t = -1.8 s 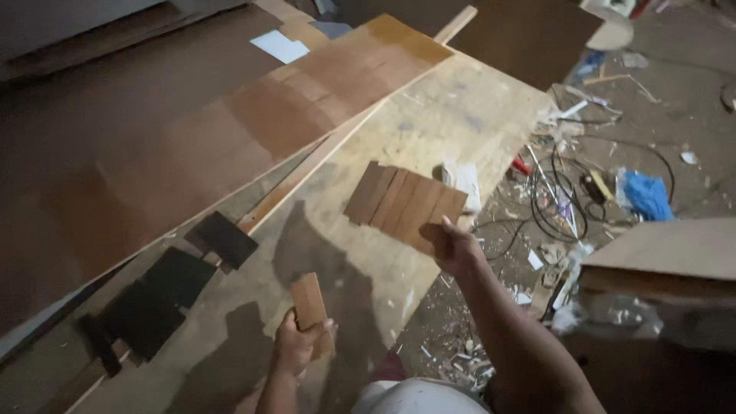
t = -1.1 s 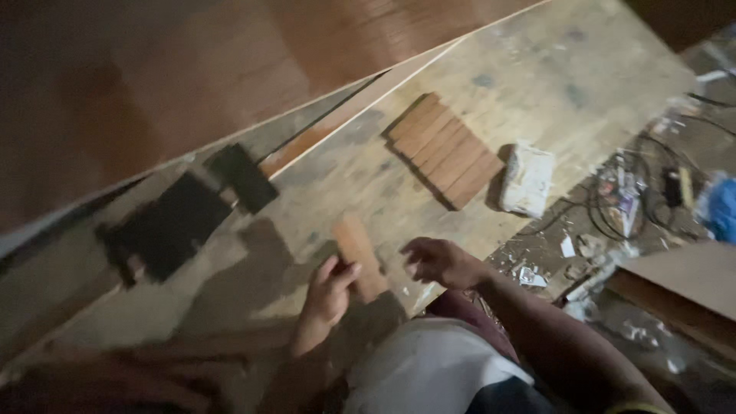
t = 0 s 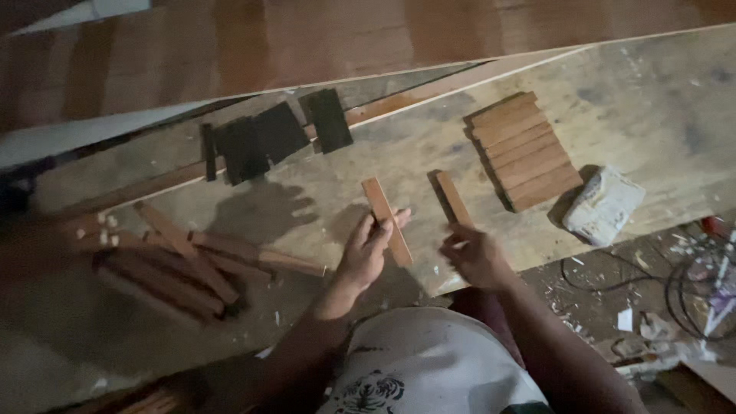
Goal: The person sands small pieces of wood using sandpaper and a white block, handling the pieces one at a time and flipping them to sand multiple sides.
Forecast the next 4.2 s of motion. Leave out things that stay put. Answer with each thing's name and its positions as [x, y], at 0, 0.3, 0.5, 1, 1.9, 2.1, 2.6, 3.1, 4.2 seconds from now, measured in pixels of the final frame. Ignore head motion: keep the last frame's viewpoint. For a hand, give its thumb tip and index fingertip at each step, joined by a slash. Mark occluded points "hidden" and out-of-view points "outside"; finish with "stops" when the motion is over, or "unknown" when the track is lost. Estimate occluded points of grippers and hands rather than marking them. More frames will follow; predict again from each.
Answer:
small reddish wood piece: [388, 222] [435, 239] [517, 266] [489, 242] [447, 219] [487, 229] [587, 257] [554, 263] [476, 264]
wide black sandpaper strip: [329, 120] [329, 120] [329, 120] [329, 120] [407, 208] [386, 207] [348, 190] [361, 201] [373, 217]
narrow black sandpaper strip: [311, 112] [311, 112] [311, 112] [311, 112] [442, 209] [454, 215] [509, 248] [478, 243] [445, 273]
left hand: [393, 222]/[404, 216] [396, 227]/[393, 227] [346, 156]/[346, 166] [348, 159]/[335, 170] [400, 241]/[396, 254] [365, 232]/[364, 241] [333, 213]/[329, 212] [330, 210]/[327, 219] [457, 283]/[465, 247]
right hand: [441, 250]/[446, 228] [432, 270]/[430, 256] [479, 295]/[489, 284] [463, 265]/[464, 265] [409, 242]/[421, 247] [462, 254]/[466, 257] [544, 274]/[546, 263] [509, 282]/[511, 272] [473, 298]/[474, 278]

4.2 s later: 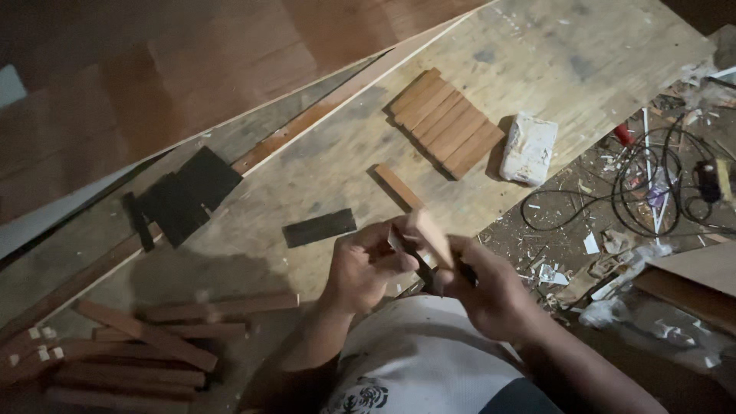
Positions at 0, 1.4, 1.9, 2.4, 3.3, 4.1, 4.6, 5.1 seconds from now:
small reddish wood piece: [432, 239] [419, 264] [416, 260] [426, 269] [412, 255] [393, 240] [407, 226] [443, 249]
left hand: [418, 262]/[415, 226] [430, 286]/[422, 273] [431, 277]/[425, 273] [443, 283]/[426, 274] [402, 267]/[410, 231] [358, 215]/[368, 183] [416, 241]/[408, 189] [450, 271]/[444, 268]
right hand: [439, 272]/[435, 252] [425, 299]/[418, 256] [419, 303]/[411, 255] [432, 312]/[424, 314] [430, 285]/[435, 265] [431, 311]/[433, 256] [435, 270]/[446, 261] [449, 259]/[448, 233]

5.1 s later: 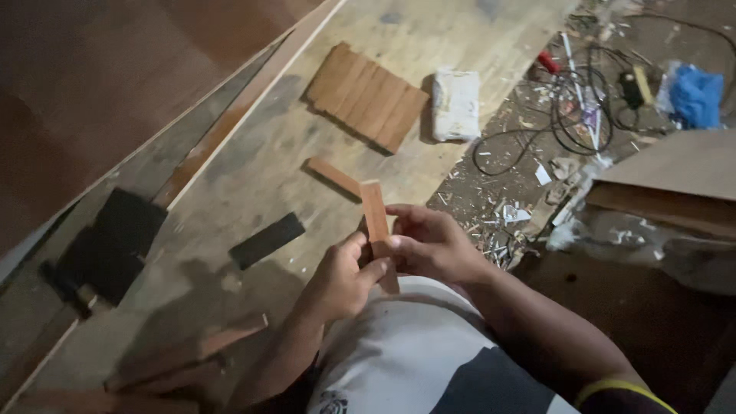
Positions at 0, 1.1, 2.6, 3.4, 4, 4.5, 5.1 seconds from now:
small reddish wood piece: [379, 236] [403, 190] [414, 188] [418, 185] [417, 182] [413, 198] [422, 190]
white block: [455, 105] [455, 105] [427, 181] [425, 200] [430, 181] [436, 163] [410, 199]
left hand: [391, 256]/[387, 253] [388, 215]/[380, 205] [398, 212]/[401, 213] [386, 213]/[390, 215] [384, 216]/[383, 213] [391, 217]/[391, 219] [380, 222]/[382, 227]
right hand: [386, 245]/[381, 217] [432, 178]/[451, 196] [448, 191]/[430, 183] [419, 214]/[417, 179] [425, 201]/[423, 169] [422, 184]/[430, 153] [409, 210]/[404, 177]

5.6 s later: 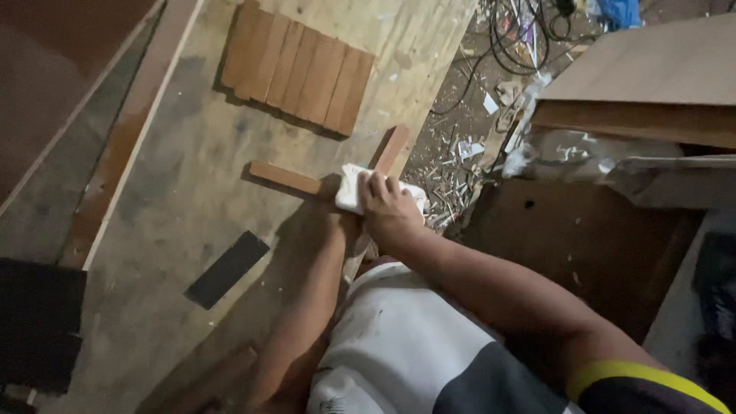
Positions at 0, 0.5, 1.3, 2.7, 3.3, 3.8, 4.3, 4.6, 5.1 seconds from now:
small reddish wood piece: [383, 162] [388, 151] [384, 159] [384, 169] [379, 177] [383, 171] [386, 167] [380, 180] [335, 202]
white block: [378, 193] [382, 177] [381, 157] [394, 156] [403, 125] [392, 159] [399, 172] [461, 93] [414, 90]
left hand: [331, 198]/[347, 188] [357, 199]/[363, 207] [364, 202]/[370, 211] [353, 211]/[355, 214] [357, 210]/[363, 212] [353, 204]/[360, 208] [352, 211]/[334, 211] [361, 208]/[360, 212] [284, 228]/[281, 234]
right hand: [370, 210]/[366, 172] [373, 193]/[371, 157] [374, 170]/[369, 139] [381, 179]/[379, 145] [390, 151]/[391, 115] [386, 174]/[384, 140] [388, 189]/[382, 153] [454, 116]/[466, 94] [403, 138]/[411, 98]

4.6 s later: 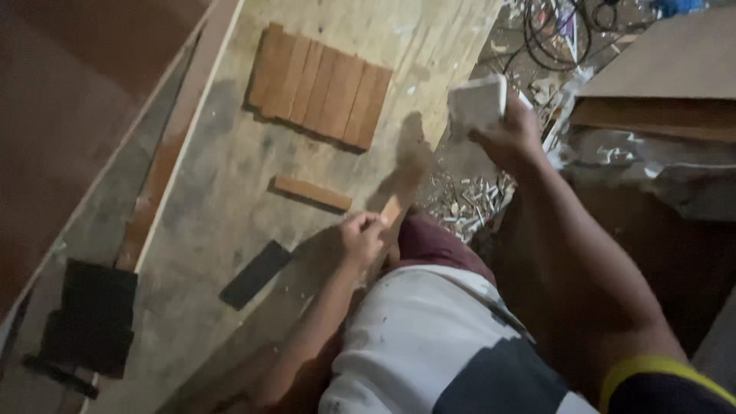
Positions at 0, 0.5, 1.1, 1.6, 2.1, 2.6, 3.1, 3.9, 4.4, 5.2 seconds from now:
small reddish wood piece: [400, 193] [352, 220] [330, 262] [319, 259] [324, 255] [326, 255] [366, 243] [392, 202] [387, 223] [388, 229]
white block: [480, 110] [429, 112] [421, 132] [421, 132] [421, 132] [421, 132] [421, 132] [459, 131] [411, 203] [409, 191]
left hand: [381, 220]/[380, 223] [304, 244]/[302, 249] [362, 286]/[326, 231] [351, 272]/[336, 246] [319, 250]/[318, 208] [324, 246]/[328, 217] [350, 240]/[373, 236] [393, 217]/[379, 203] [377, 231]/[372, 231] [374, 237]/[364, 250]
right hand: [473, 132]/[486, 110] [419, 158]/[427, 119] [382, 294]/[370, 262] [366, 296]/[359, 267] [363, 325]/[357, 293] [370, 319]/[363, 298] [409, 179]/[420, 168] [454, 139]/[464, 115] [413, 223]/[428, 173] [407, 197]/[421, 152]

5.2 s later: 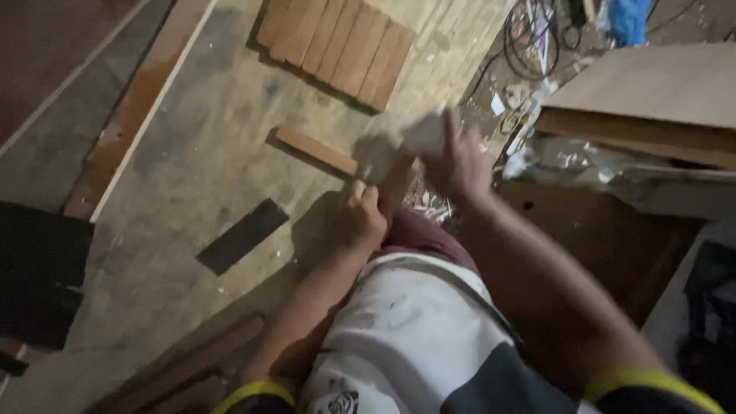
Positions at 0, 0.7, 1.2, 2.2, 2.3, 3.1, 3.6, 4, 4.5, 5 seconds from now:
small reddish wood piece: [396, 186] [401, 167] [397, 171] [400, 167] [399, 152] [395, 162] [397, 160] [397, 155] [392, 173] [395, 166]
white block: [432, 140] [460, 112] [457, 109] [460, 93] [462, 93] [443, 86] [447, 77] [443, 75] [466, 75] [454, 81]
left hand: [381, 194]/[368, 207] [377, 186]/[364, 202] [389, 184]/[380, 197] [387, 188]/[372, 190] [383, 186]/[367, 195] [369, 180]/[366, 192] [388, 182]/[365, 197] [373, 185]/[372, 188] [388, 192]/[371, 189] [369, 197]/[368, 194]
right hand: [418, 153]/[442, 104] [423, 115]/[481, 67] [420, 119]/[447, 72] [429, 92]/[470, 57] [425, 119]/[466, 77] [416, 95]/[455, 48] [412, 89]/[457, 48] [413, 95]/[454, 54] [432, 81]/[476, 47] [414, 97]/[454, 55]

